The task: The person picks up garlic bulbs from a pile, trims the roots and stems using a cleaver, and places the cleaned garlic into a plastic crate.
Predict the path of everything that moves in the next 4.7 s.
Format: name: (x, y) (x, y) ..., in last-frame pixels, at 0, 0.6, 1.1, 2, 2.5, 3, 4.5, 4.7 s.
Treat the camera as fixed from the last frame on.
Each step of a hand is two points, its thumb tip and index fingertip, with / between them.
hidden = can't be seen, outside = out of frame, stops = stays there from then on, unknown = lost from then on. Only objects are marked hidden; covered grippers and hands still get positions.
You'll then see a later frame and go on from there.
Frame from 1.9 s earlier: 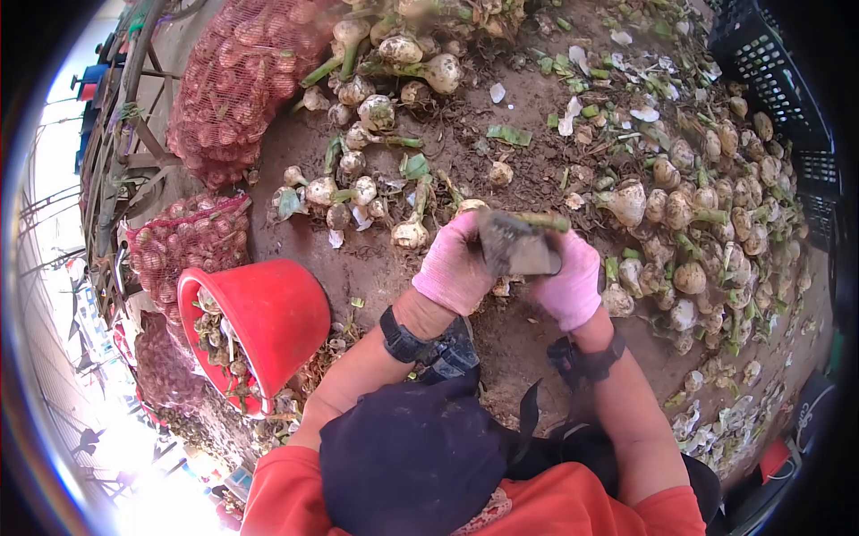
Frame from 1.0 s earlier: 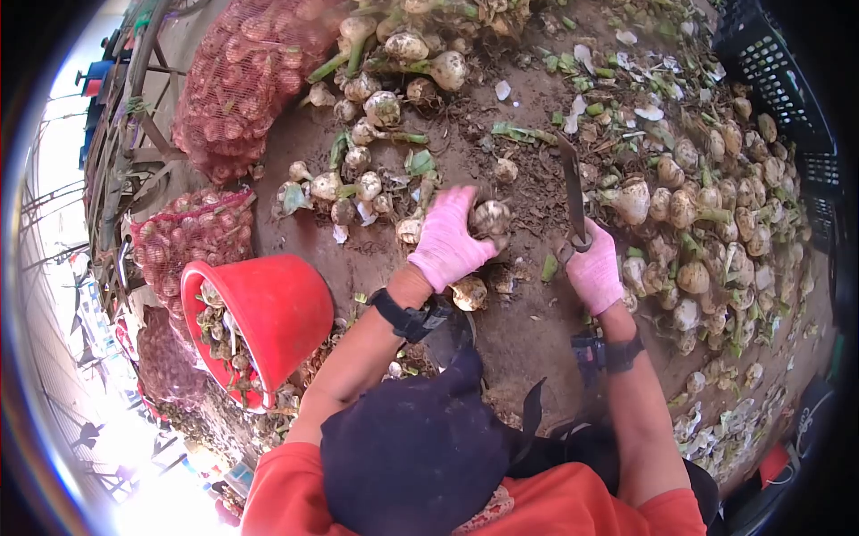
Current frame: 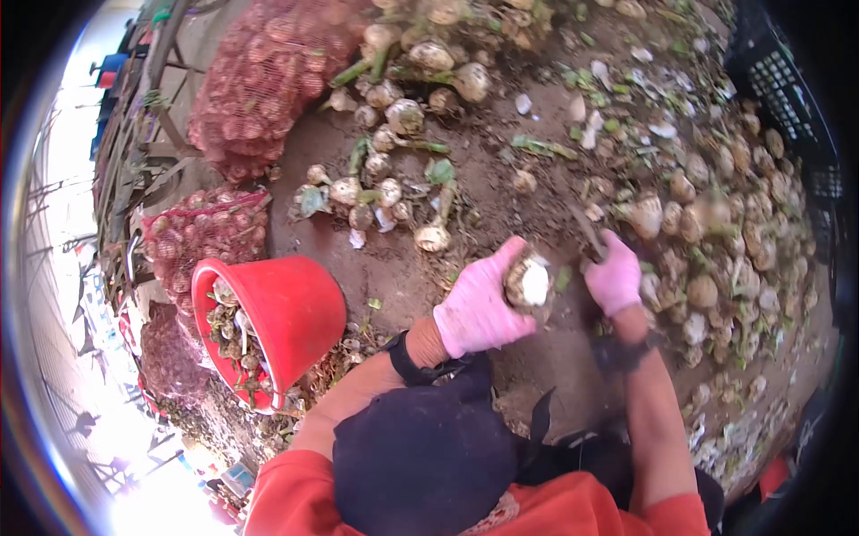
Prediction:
steel cleaver: (585, 228) (525, 248) (523, 246) (519, 241) (503, 296) (579, 236) (578, 204) (563, 213)
dirt-streaked garlic bulb: (529, 281) (468, 213) (636, 201) (702, 232) stops
round white garlic bulb: (488, 302) (488, 302) hidden hidden (517, 248) (523, 257) hidden hidden
left hand: (541, 318)/(537, 244) (481, 216)/(504, 213) (609, 290)/(607, 202) (513, 260)/(512, 218) (501, 210)/(538, 238) (554, 291)/(530, 220) (473, 279)/(474, 250) (480, 262)/(468, 232)
right hand: (585, 259)/(594, 236) (549, 280)/(554, 257) (581, 261)/(579, 243) (555, 279)/(559, 256) (542, 297)/(548, 275) (585, 257)/(591, 240) (569, 259)/(576, 248) (567, 266)/(569, 251)

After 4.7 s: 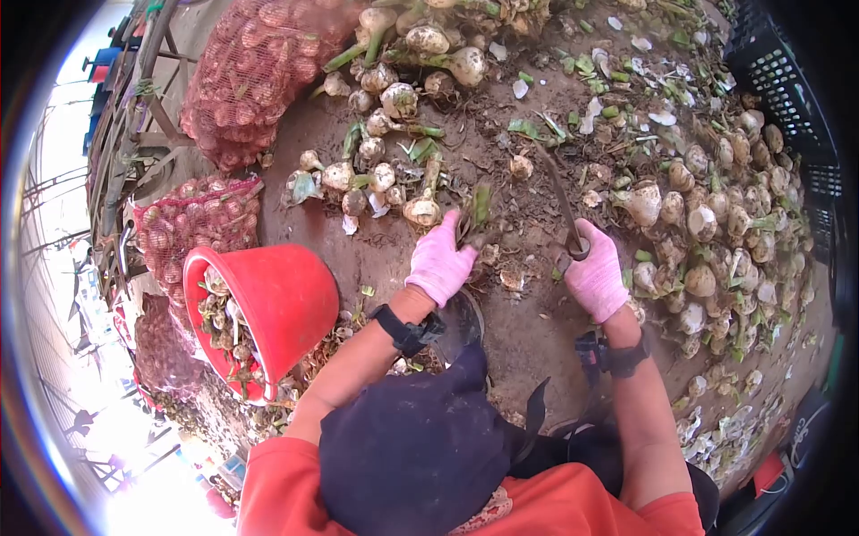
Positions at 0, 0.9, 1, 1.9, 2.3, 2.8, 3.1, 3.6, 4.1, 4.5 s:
steel cleaver: (561, 198) (565, 195) (567, 193) (527, 229) (491, 275) (588, 243) (583, 228) (573, 201) (528, 246) (567, 227)
large garlic bulb with green stem: (464, 234) (513, 211) (528, 208) (517, 217) (510, 231) (530, 270) (704, 180) hidden hidden hidden
garlic bulb with withered stem: (421, 212) (421, 212) (421, 212) (421, 212) (421, 212) (421, 212) (421, 212) (455, 232) (473, 214) (482, 211)
left hand: (475, 248)/(463, 217) (481, 220)/(470, 193) (468, 215)/(462, 191) (520, 268)/(503, 197) (493, 206)/(505, 202) (535, 264)/(549, 263) (619, 273)/(605, 160) (472, 247)/(433, 210) (484, 229)/(481, 200) (491, 235)/(474, 196)
right hand: (565, 253)/(566, 237) (563, 248)/(566, 238) (558, 251)/(561, 239) (566, 271)/(567, 246) (543, 292)/(544, 269) (582, 250)/(588, 232) (567, 246)/(565, 235) (563, 249)/(564, 237) (536, 272)/(541, 245) (560, 260)/(561, 241)

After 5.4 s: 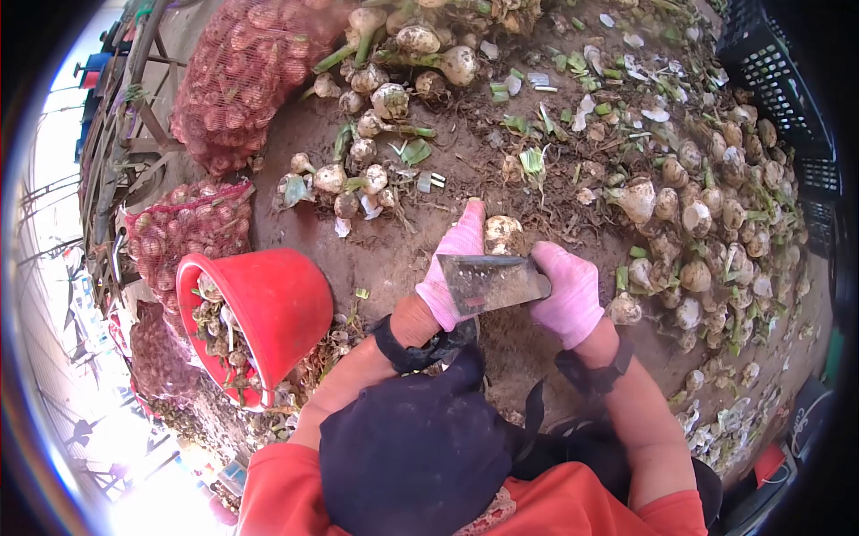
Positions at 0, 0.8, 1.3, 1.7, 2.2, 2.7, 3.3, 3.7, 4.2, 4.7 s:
steel cleaver: (489, 283) (578, 193) (571, 186) (581, 177) (548, 194) (480, 228) (496, 259) (559, 217) (523, 222) (548, 208)
garlic bulb with withered stem: (503, 234) (738, 193) hidden hidden hidden hidden hidden hidden hidden hidden
tiny garlic bulb: (388, 197) (388, 197) (277, 240) (188, 284) hidden hidden hidden hidden hidden hidden
white garlic bulb: (374, 178) (374, 178) (374, 178) (374, 178) (422, 189) (477, 204) (495, 233) (486, 210) (484, 216) (484, 238)
left hand: (481, 203)/(514, 225) (520, 190)/(496, 122) (400, 236)/(385, 210) (205, 278)/(189, 259) (377, 198)/(373, 173) (486, 244)/(468, 190) (512, 268)/(504, 228) (504, 222)/(481, 181) (508, 233)/(480, 192) (510, 234)/(497, 212)
right hand: (530, 290)/(536, 267) (556, 246)/(561, 234) (555, 242)/(559, 233) (565, 234)/(569, 231) (541, 246)/(547, 235) (518, 267)/(521, 245) (531, 268)/(535, 251) (557, 248)/(564, 230) (529, 260)/(539, 243) (562, 260)/(569, 239)

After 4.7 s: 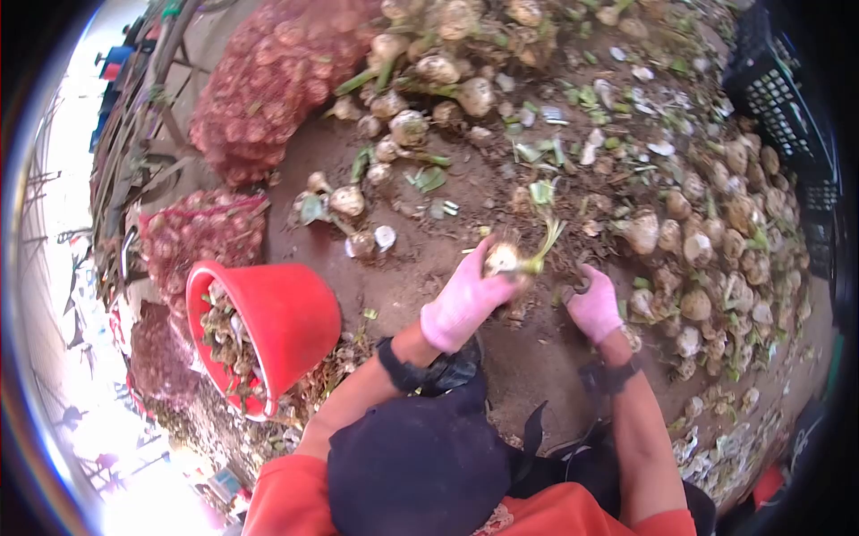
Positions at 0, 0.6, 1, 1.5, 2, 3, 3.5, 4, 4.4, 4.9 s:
steel cleaver: (563, 235) (588, 221) (532, 246) (493, 293) (592, 227) (598, 217) (592, 210) (575, 217) (538, 226) (566, 236)
muddy brown garlic bulb: (361, 244) (440, 239) (484, 237) (518, 247) (519, 279) (527, 195) hidden hidden hidden hidden
large mottled garlic bulb: (408, 127) (408, 127) (408, 127) (408, 127) (408, 127) (408, 127) (412, 118) (436, 175) stops
garlic bulb with long green stem: (387, 149) (387, 149) (387, 149) (387, 149) (387, 149) (387, 149) (425, 179) (470, 217) (504, 241) (498, 243)
left hand: (527, 257)/(516, 236) (374, 254)/(358, 224) (496, 260)/(479, 215) (511, 223)/(524, 233) (547, 314)/(525, 256) (559, 217)/(550, 184) (412, 136)/(381, 106) (475, 220)/(458, 189) (508, 257)/(502, 214) (498, 260)/(496, 211)
right hand: (573, 286)/(581, 265) (564, 270)/(571, 263) (544, 287)/(551, 268) (537, 305)/(546, 289) (593, 275)/(599, 256) (577, 267)/(581, 251) (574, 262)/(577, 251) (557, 262)/(569, 257) (555, 277)/(562, 257) (565, 279)/(575, 271)

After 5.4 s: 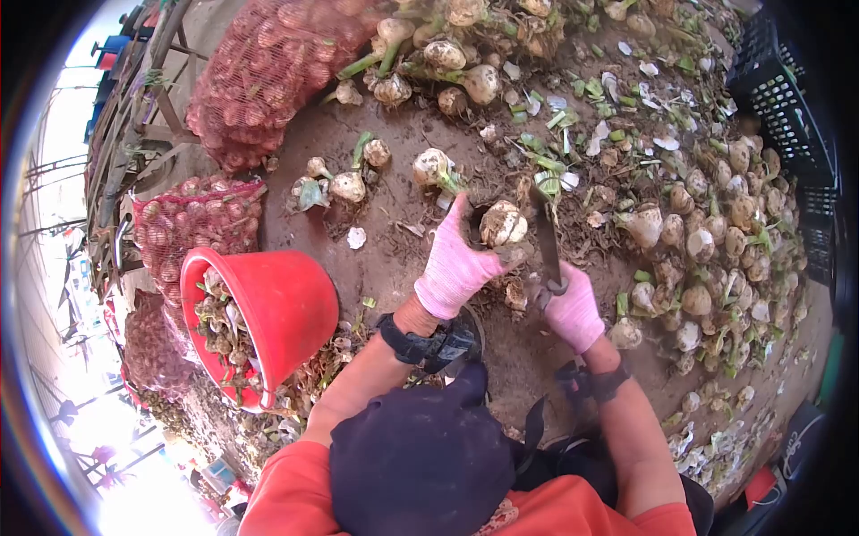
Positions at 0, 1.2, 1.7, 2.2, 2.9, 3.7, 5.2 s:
steel cleaver: (546, 239) (595, 229) (594, 217) (538, 230) (539, 259) (501, 289) (524, 246)
large mottled garlic bulb: (431, 167) (431, 167) (427, 181) (488, 227) (511, 209) (518, 243) hidden
garlic bulb with long green stem: (503, 225) (552, 258) hidden hidden hidden hidden hidden
left hand: (522, 254)/(491, 191) (574, 304)/(561, 240) (438, 200)/(425, 156) (514, 246)/(486, 194) (524, 247)/(471, 176) (496, 209)/(530, 226) (515, 273)/(510, 237)
right hand: (533, 293)/(534, 281) (579, 272)/(583, 252) (572, 261)/(578, 253) (554, 275)/(559, 256) (514, 294)/(524, 288) (544, 301)/(551, 279) (547, 286)/(553, 264)

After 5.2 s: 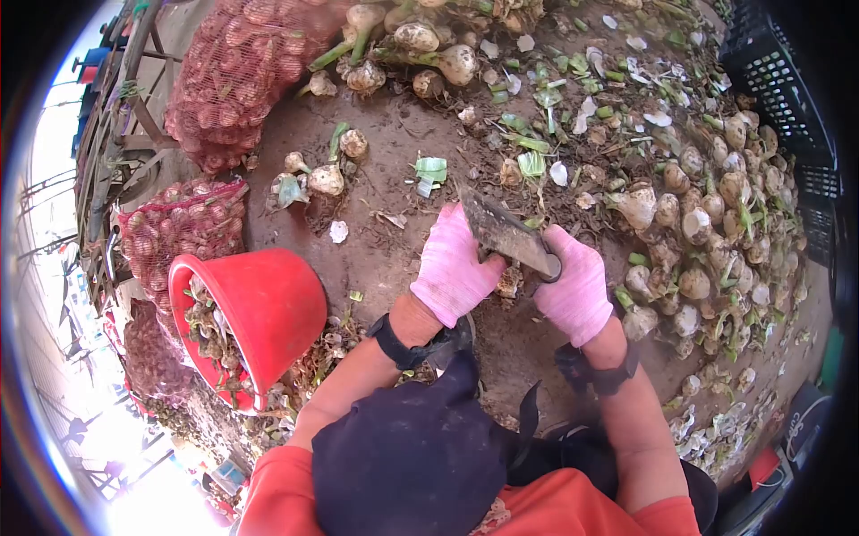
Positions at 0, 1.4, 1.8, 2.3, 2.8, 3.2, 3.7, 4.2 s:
steel cleaver: (507, 233) (473, 263) (485, 285) (584, 203) (570, 195) (582, 186) (577, 196) (543, 193)
medium garlic bulb with stem: hidden (496, 228) (502, 244) (541, 214) hidden hidden hidden hidden
small brownish garlic bulb: (353, 143) (353, 143) (353, 143) (353, 143) (368, 155) (174, 250) hidden hidden
white garlic bulb with green stem: (326, 180) (326, 180) (326, 180) (326, 180) (326, 180) (326, 180) (326, 180) (437, 194)
small pale garlic bulb: (294, 162) (294, 162) (294, 162) (294, 162) (294, 162) (294, 162) (294, 162) (416, 163)
small garlic bulb with leaf: (285, 186) (285, 186) (285, 186) (285, 186) (285, 186) (285, 186) (344, 194) (408, 205)
left hand: (500, 261)/(493, 224) (512, 276)/(484, 183) (483, 199)/(506, 225) (567, 266)/(537, 184) (379, 167)/(360, 138) (195, 250)/(171, 232) (303, 164)/(267, 163) (406, 230)/(389, 185)
right hand: (533, 275)/(539, 251) (533, 293)/(534, 266) (525, 290)/(530, 269) (563, 248)/(568, 235) (553, 245)/(561, 240) (559, 232)/(565, 227) (567, 248)/(569, 235) (528, 243)/(540, 238)

